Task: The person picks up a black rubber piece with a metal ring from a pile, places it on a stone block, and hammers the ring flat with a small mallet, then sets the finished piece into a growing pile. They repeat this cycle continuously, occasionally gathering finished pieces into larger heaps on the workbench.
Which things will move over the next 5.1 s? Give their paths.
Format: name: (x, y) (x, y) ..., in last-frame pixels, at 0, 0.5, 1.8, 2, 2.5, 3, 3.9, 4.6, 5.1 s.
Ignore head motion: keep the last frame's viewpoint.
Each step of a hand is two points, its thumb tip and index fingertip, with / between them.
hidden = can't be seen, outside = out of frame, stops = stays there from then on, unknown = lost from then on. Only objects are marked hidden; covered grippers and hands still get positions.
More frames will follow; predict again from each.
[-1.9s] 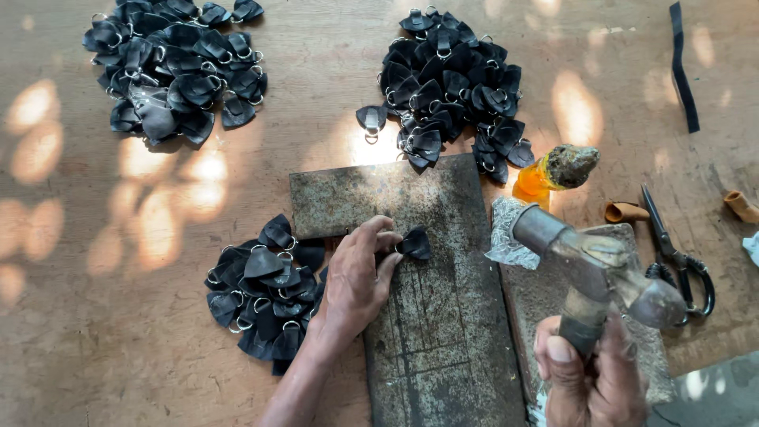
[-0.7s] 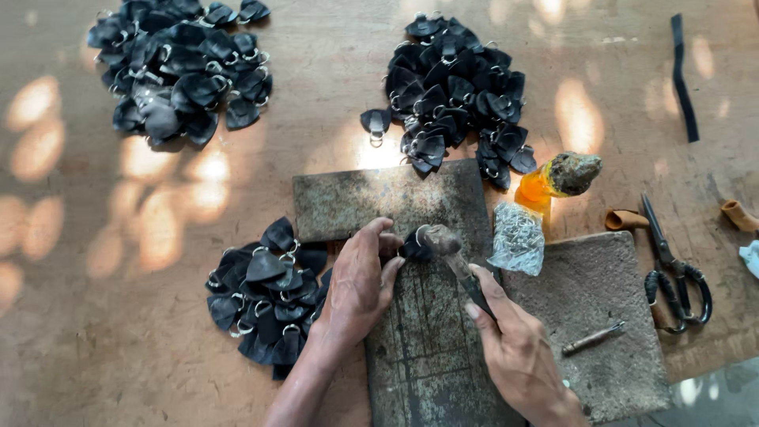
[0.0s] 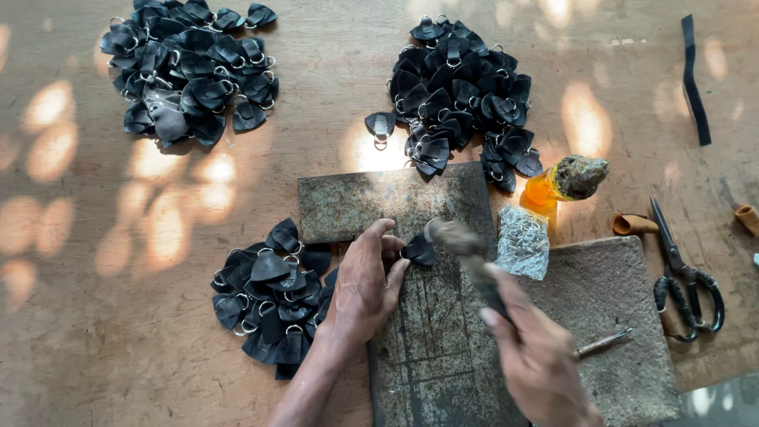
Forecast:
small ball-peen hammer: (473, 264) (475, 272) (467, 271) (466, 269) (477, 273) (472, 275) (456, 298) (457, 293) (468, 289)
black rubber piece with metal ring: hidden hidden (284, 242) (284, 217) (400, 229) (413, 230) hidden (411, 233) (419, 231)
left hand: (406, 262)/(391, 221) (405, 266)/(392, 223) (290, 248)/(274, 240) (283, 216)/(287, 212) (391, 243)/(380, 211) (401, 243)/(403, 229) (410, 227)/(415, 226) (376, 216)/(370, 195) (404, 252)/(401, 243)
right hand: (491, 315)/(495, 265) (482, 319)/(491, 278) (469, 315)/(476, 279) (472, 315)/(475, 277) (479, 318)/(491, 280) (478, 321)/(486, 280) (468, 339)/(473, 298) (469, 336)/(475, 293) (479, 334)/(485, 295)

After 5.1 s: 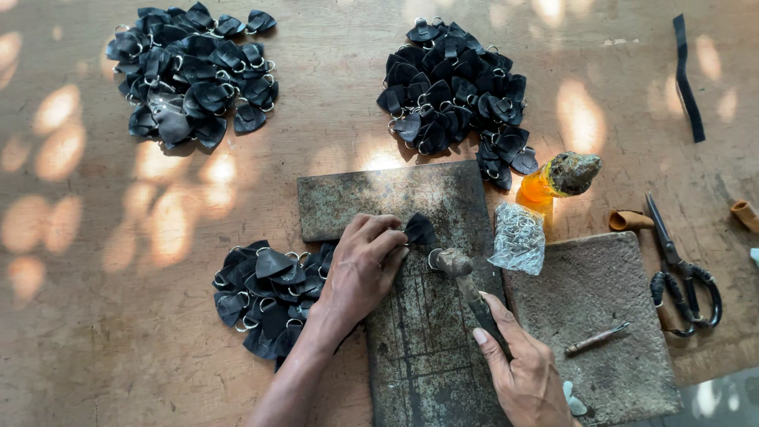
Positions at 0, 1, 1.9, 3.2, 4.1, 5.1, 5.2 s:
small ball-peen hammer: (467, 287) (475, 276) (522, 269) (455, 281) (537, 270) (489, 249) (584, 263)
black rubber piece with metal ring: (417, 230) (424, 245) (425, 247) (430, 146) stops
black rubber piece with metal ring: hidden hidden hidden (332, 257) (416, 246) stops
left hand: (403, 251)/(401, 242) (413, 258)/(404, 231) (412, 256)/(401, 228) (323, 276)/(326, 263) (403, 260)/(393, 225) stops
right hand: (479, 332)/(485, 294) (491, 320)/(494, 280) (514, 316)/(534, 272) (461, 326)/(470, 291) (536, 334)/(554, 285) (511, 311)/(518, 267) (565, 330)/(576, 302)

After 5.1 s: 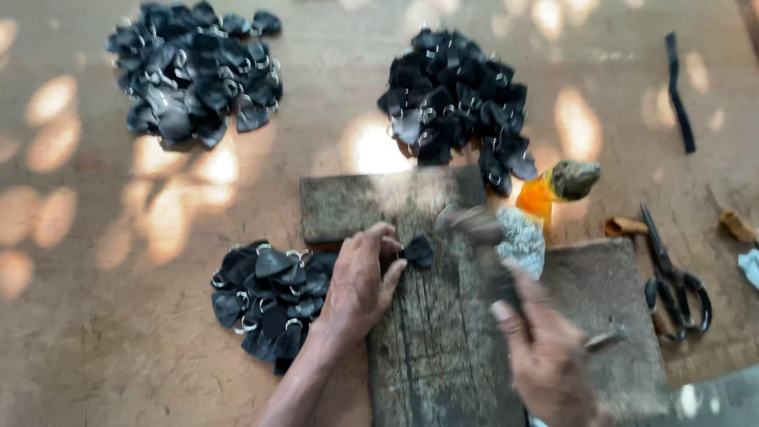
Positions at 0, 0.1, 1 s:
small ball-peen hammer: (487, 254) (582, 270) (465, 281)
black rubber piece with metal ring: (416, 251) (417, 253) (431, 151)
left hand: (402, 263)/(390, 228) (403, 266)/(392, 229) (423, 208)/(417, 159)
right hand: (509, 316)/(515, 273) (562, 336)/(574, 308) (469, 328)/(477, 300)

